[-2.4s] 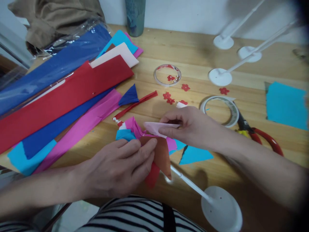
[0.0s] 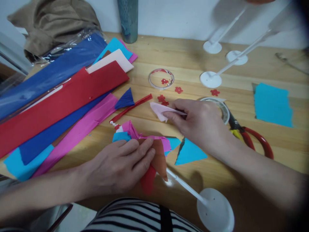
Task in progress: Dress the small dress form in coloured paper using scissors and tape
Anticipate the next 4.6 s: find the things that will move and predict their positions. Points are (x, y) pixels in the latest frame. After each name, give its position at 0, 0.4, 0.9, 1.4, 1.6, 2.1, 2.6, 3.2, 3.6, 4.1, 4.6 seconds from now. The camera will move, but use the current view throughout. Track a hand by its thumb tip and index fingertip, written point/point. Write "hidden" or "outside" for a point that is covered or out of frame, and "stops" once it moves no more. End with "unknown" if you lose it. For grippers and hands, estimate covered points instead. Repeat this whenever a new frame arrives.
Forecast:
small dress form with coloured paper skirt: (152, 153) (148, 152) (148, 153) (150, 151) (149, 152) (148, 146) (144, 144) (133, 151) (136, 156) (138, 159) (140, 167)
small pale pink paper triangle: (161, 111) (161, 110) (171, 115) (159, 111) (157, 114) stops
left hand: (140, 163)/(153, 153) (122, 144)/(145, 138) (109, 145)/(141, 144) (139, 176)/(160, 160) (139, 178)/(162, 165) (120, 154)/(140, 134) (89, 119)/(95, 110) (110, 160)/(125, 141) (117, 160)/(130, 148) (123, 161)/(135, 149) (130, 165)/(139, 154)
right hand: (166, 113)/(171, 120) (161, 116)/(166, 121) (176, 127)/(170, 116) (166, 114)/(164, 121) (169, 123)/(161, 123) (170, 177)/(182, 183) (161, 210)/(172, 197) (148, 212)/(159, 203) (177, 183)/(176, 182) (170, 184)/(158, 158) (152, 174)/(139, 171)

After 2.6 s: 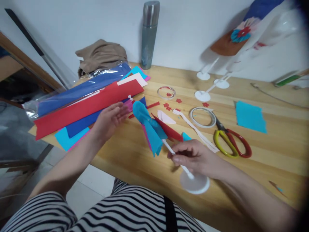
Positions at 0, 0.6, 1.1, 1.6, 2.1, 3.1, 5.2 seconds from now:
small dress form with coloured paper skirt: (154, 131) (147, 134) (149, 138) (151, 140) (152, 143) (153, 138) (152, 141)
left hand: (123, 108)/(126, 104) (138, 127)/(144, 122) (141, 128)/(147, 128) (145, 128)/(150, 128) (149, 131)/(152, 132) (149, 134)/(156, 134) (103, 107)/(102, 102)
right hand: (166, 159)/(174, 164) (157, 164)/(164, 169) (177, 152)/(176, 156) (172, 148)/(164, 139) (162, 135)/(154, 136) (173, 162)/(182, 171) (174, 132)/(161, 135)

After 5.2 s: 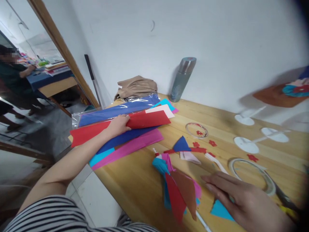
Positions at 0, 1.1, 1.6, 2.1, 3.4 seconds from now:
long red paper sheet: (121, 124) (124, 100) (123, 119) (121, 119) (107, 126)
long pale pink paper sheet: (160, 110) (160, 110) (160, 110) (151, 117) (170, 101)
left hand: (130, 129)/(130, 123) (125, 102)/(122, 104) (136, 127)/(138, 117) (136, 122)/(134, 124) (131, 115)/(132, 112)

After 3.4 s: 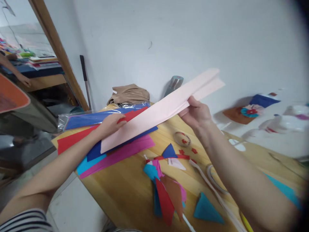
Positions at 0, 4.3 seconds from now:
long red paper sheet: (99, 130) (131, 132)
long pale pink paper sheet: (162, 111) (198, 189)
left hand: (126, 121)/(126, 118) (182, 146)/(176, 147)
right hand: (186, 95)/(186, 91) (274, 228)/outside

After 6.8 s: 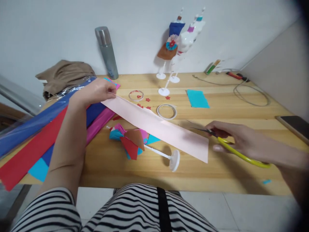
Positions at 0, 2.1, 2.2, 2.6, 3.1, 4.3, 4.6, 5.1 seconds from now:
long pale pink paper sheet: (152, 124) (146, 124) (145, 125) (145, 124) (145, 124) (144, 125) (147, 124) (147, 124)
scissors with red and yellow handles: (223, 140) (136, 80) (134, 82) (132, 83) (132, 84) (130, 84) stops
left hand: (115, 96)/(111, 98) (103, 87)/(102, 89) (103, 87)/(103, 90) (104, 87)/(104, 90) (101, 87)/(103, 90) (101, 86)/(98, 92) (102, 93)/(102, 95) (103, 91)/(103, 94)
right hand: (205, 143)/(207, 137) (130, 94)/(134, 88) (128, 93)/(133, 87) (127, 96)/(131, 89) (127, 98)/(130, 92) (126, 98)/(130, 90) stops

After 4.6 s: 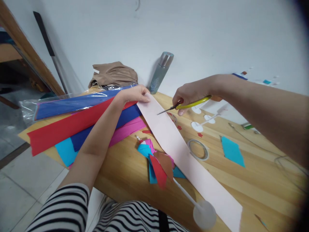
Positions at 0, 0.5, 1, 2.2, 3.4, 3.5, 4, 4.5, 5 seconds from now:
scissors with red and yellow handles: (182, 106) (182, 107) (179, 106) (178, 105) (178, 104) (178, 104) (177, 106) (174, 107) (172, 109)
left hand: (148, 102)/(147, 104) (149, 101)/(148, 103) (149, 101)/(149, 103) (153, 100)/(145, 102) (152, 100)/(147, 103) (153, 100)/(146, 103) stops
right hand: (174, 119)/(180, 112) (176, 121)/(178, 111) (169, 118)/(176, 110) (173, 117)/(178, 110) (170, 115)/(176, 109) (171, 115)/(176, 109) (169, 116)/(174, 109) (169, 118)/(169, 112) (164, 119)/(169, 113)

